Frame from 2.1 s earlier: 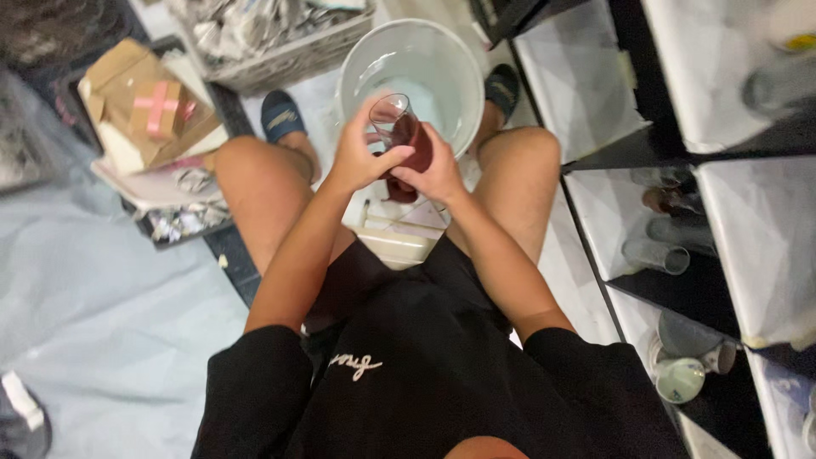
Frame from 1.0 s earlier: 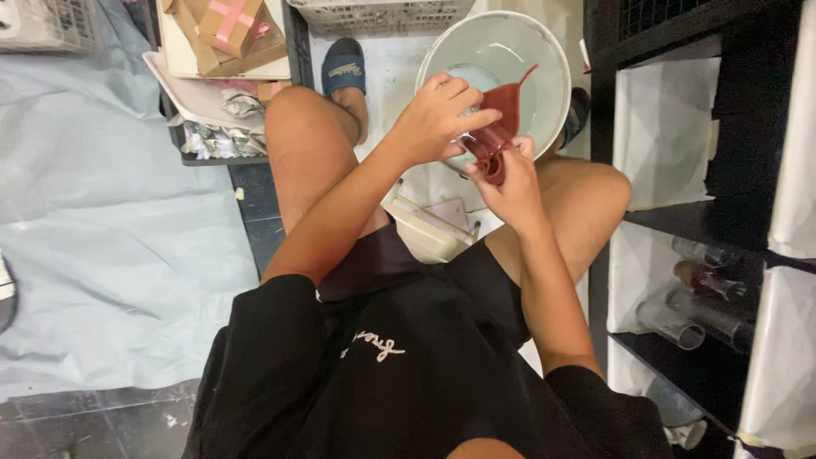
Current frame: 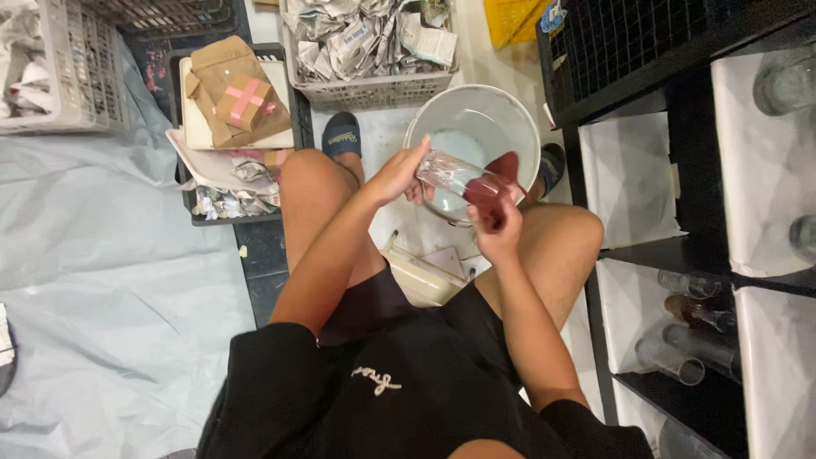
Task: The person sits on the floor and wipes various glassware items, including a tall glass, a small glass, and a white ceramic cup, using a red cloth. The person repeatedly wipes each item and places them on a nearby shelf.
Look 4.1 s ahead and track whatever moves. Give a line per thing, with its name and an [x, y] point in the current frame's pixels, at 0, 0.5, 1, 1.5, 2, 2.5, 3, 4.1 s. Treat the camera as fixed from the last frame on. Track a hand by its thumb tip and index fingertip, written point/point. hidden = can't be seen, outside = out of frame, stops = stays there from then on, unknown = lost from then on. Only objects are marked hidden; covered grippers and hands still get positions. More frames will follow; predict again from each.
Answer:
tall clear drinking glass: [455, 176] [443, 173] [442, 167] [426, 181] [440, 192] [461, 178] [434, 168] [416, 154]
dark red cloth: [492, 189] [481, 185] [549, 196] [455, 198] [452, 209] [466, 204] [458, 201] [446, 202]
left hand: [427, 140]/[440, 175] [432, 144]/[434, 156] [415, 142]/[427, 159] [405, 145]/[418, 168] [440, 168]/[429, 174] [454, 157]/[455, 146] [448, 156]/[443, 157] [414, 156]/[428, 134]
right hand: [469, 204]/[480, 186] [464, 217]/[463, 191] [562, 215]/[561, 168] [430, 232]/[450, 187] [441, 231]/[443, 215] [456, 210]/[450, 202] [433, 212]/[434, 204] [456, 210]/[439, 199]

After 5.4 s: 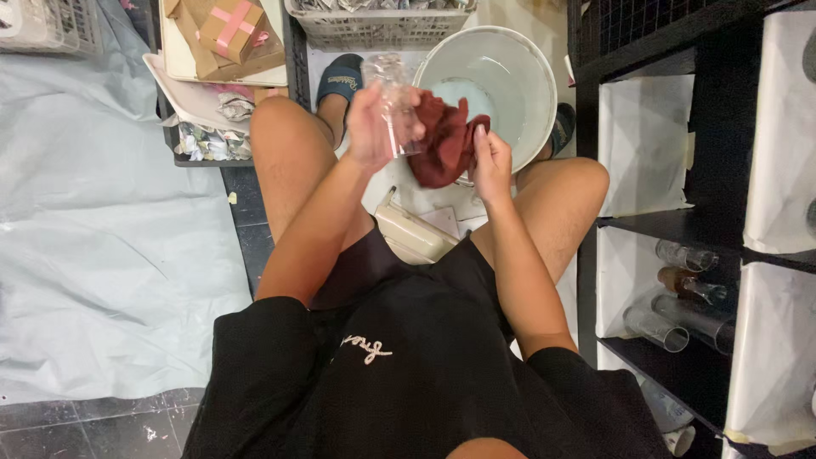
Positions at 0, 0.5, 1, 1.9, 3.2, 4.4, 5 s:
tall clear drinking glass: [393, 105] [395, 122] [372, 92] [437, 106] [417, 98] [421, 122] [427, 118]
dark red cloth: [442, 139] [435, 131] [434, 146] [463, 143] [453, 121] [454, 156] [459, 147]
left hand: [372, 83]/[412, 96] [378, 96]/[423, 117] [358, 65]/[398, 87] [426, 103]/[445, 101] [400, 83]/[432, 94] [436, 153]/[452, 109] [445, 148]/[456, 99]
right hand: [482, 135]/[472, 155] [430, 167]/[462, 108] [477, 144]/[481, 152] [471, 149]/[475, 132] [448, 143]/[463, 130] [455, 150]/[444, 137] [455, 140]/[456, 121]

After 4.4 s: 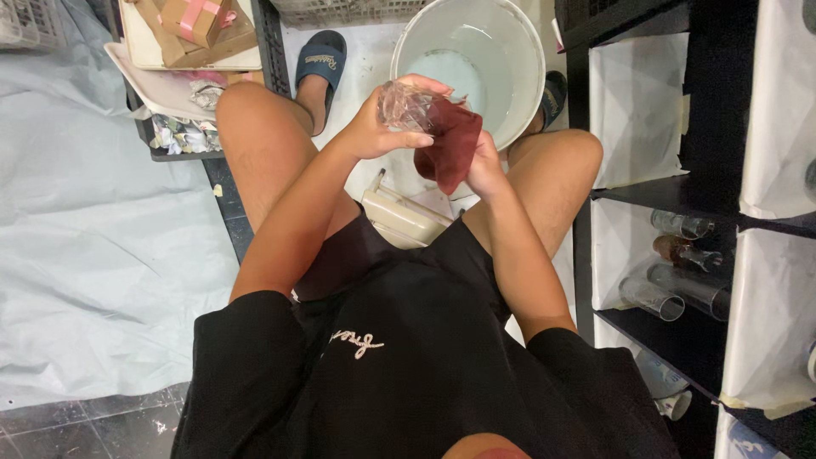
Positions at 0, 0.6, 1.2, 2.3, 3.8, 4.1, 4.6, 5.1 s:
tall clear drinking glass: [411, 110] [416, 105] [425, 109] [446, 126] [483, 202] [482, 175] [549, 188] [713, 246]
dark red cloth: [449, 143] [452, 133] [461, 136] [466, 162] [496, 229] [491, 201] [545, 232] [685, 316]
left hand: [428, 142]/[441, 93] [436, 135]/[444, 82] [439, 140]/[450, 89] [447, 157]/[456, 108] [496, 222]/[480, 209] [495, 192]/[476, 183] [585, 215]/[571, 204] [701, 279]/[774, 230]
right hand: [449, 136]/[437, 123] [448, 126]/[447, 105] [480, 118]/[461, 109] [453, 162]/[463, 137] [472, 231]/[478, 190] [465, 202]/[491, 167] [547, 219]/[577, 179] [667, 299]/[737, 285]

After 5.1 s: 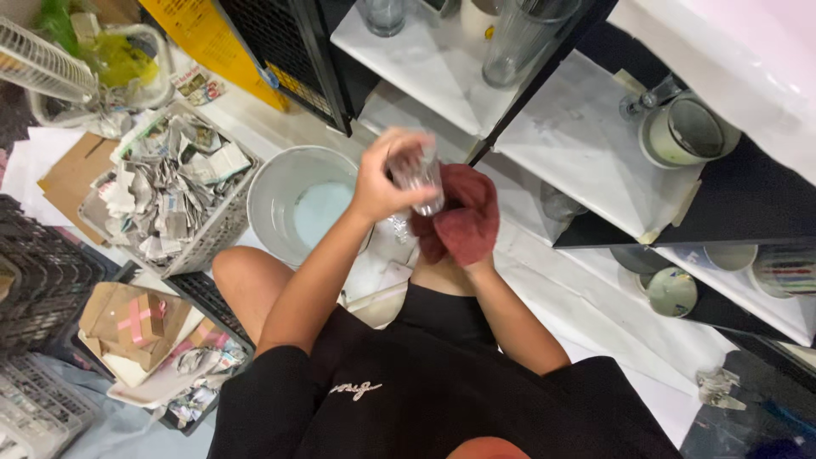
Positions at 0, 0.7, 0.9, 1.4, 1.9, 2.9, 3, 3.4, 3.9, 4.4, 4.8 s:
tall clear drinking glass: [418, 175] outside outside hidden hidden hidden hidden hidden hidden hidden hidden
dark red cloth: [459, 214] [462, 235] [468, 230] [474, 229] [530, 250] [490, 283] [467, 281] [398, 261] [360, 240] [342, 262] [357, 275]
small slim clear glass: hidden hidden hidden hidden [510, 180] [444, 211] [398, 226] [344, 226] [298, 226] [318, 266] [330, 265]
left hand: [437, 192]/[427, 141] outside outside [488, 5]/outside [525, 182]/[535, 171] [439, 199]/[429, 192] [388, 204]/[379, 198] [327, 250]/[310, 235] [317, 230]/[300, 217] [326, 275]/[303, 267] [323, 291]/[308, 273]
right hand: [437, 218]/[457, 175] [447, 237]/[436, 205] [449, 233]/[438, 198] [457, 236]/[447, 197] [513, 269]/[502, 213] [464, 285]/[442, 263] [453, 295]/[428, 268] [398, 252]/[382, 255] [386, 217]/[339, 223] [330, 239]/[316, 249] [331, 246]/[326, 250]

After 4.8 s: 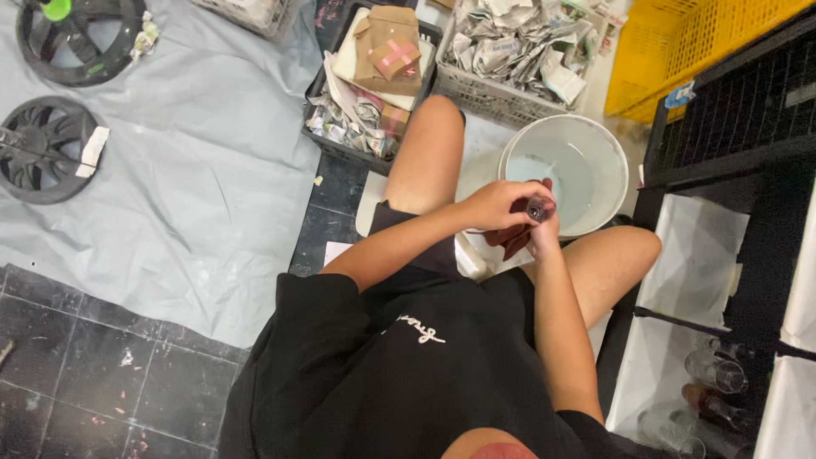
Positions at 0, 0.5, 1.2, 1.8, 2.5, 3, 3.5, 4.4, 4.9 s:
dark red cloth: [515, 232] [511, 234] [557, 218] [517, 235] [517, 227] [531, 216] [512, 247] [577, 233] [544, 214]
small slim clear glass: [537, 209] [539, 229] [519, 205] [517, 207] [514, 209] [514, 215] [506, 222] [548, 218] [523, 197]
left hand: [532, 223]/[550, 201] [538, 244]/[551, 225] [524, 215]/[525, 199] [516, 219]/[514, 222] [511, 221]/[517, 204] [507, 204]/[505, 205] [499, 230]/[507, 213] [545, 212]/[543, 229] [525, 208]/[527, 189]
right hand: [540, 196]/[531, 191] [524, 202]/[530, 183] [519, 224]/[520, 200] [522, 237]/[524, 217] [542, 214]/[527, 211] [526, 234]/[518, 227] [523, 236]/[513, 231] [565, 229]/[589, 219] [524, 218]/[526, 219]

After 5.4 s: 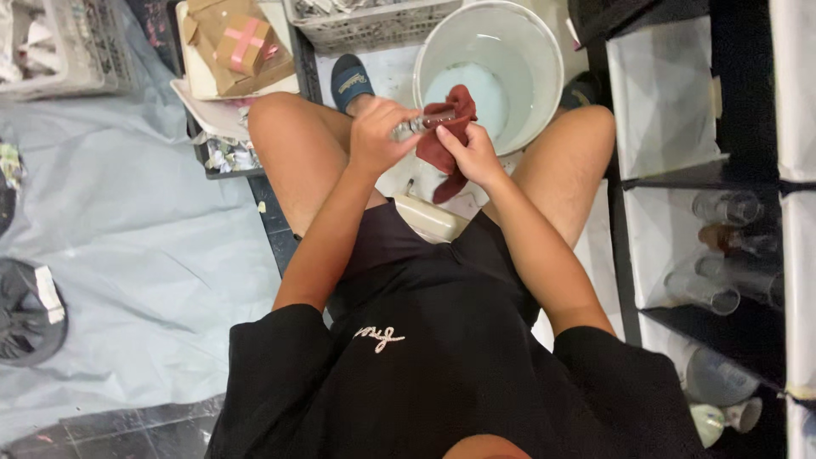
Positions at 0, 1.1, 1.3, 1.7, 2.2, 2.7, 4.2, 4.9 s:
dark red cloth: [446, 138] [469, 133] [490, 109] [407, 133] [427, 142] [436, 161] [458, 158] [463, 176]
small slim clear glass: [421, 125] [376, 114] [363, 94] [383, 111] [409, 133] [414, 134] [437, 151] [437, 154]
left hand: [418, 132]/[414, 113] [377, 96]/[387, 92] [354, 89]/[367, 92] [417, 125]/[421, 103] [425, 143]/[423, 123] [419, 144]/[420, 123] [444, 126]/[441, 163] [447, 162]/[435, 151]
right hand: [439, 132]/[434, 125] [479, 117]/[478, 104] [501, 116]/[499, 104] [431, 173]/[424, 167] [426, 161]/[428, 119] [449, 163]/[440, 136] [472, 176]/[466, 144] [479, 174]/[462, 143]

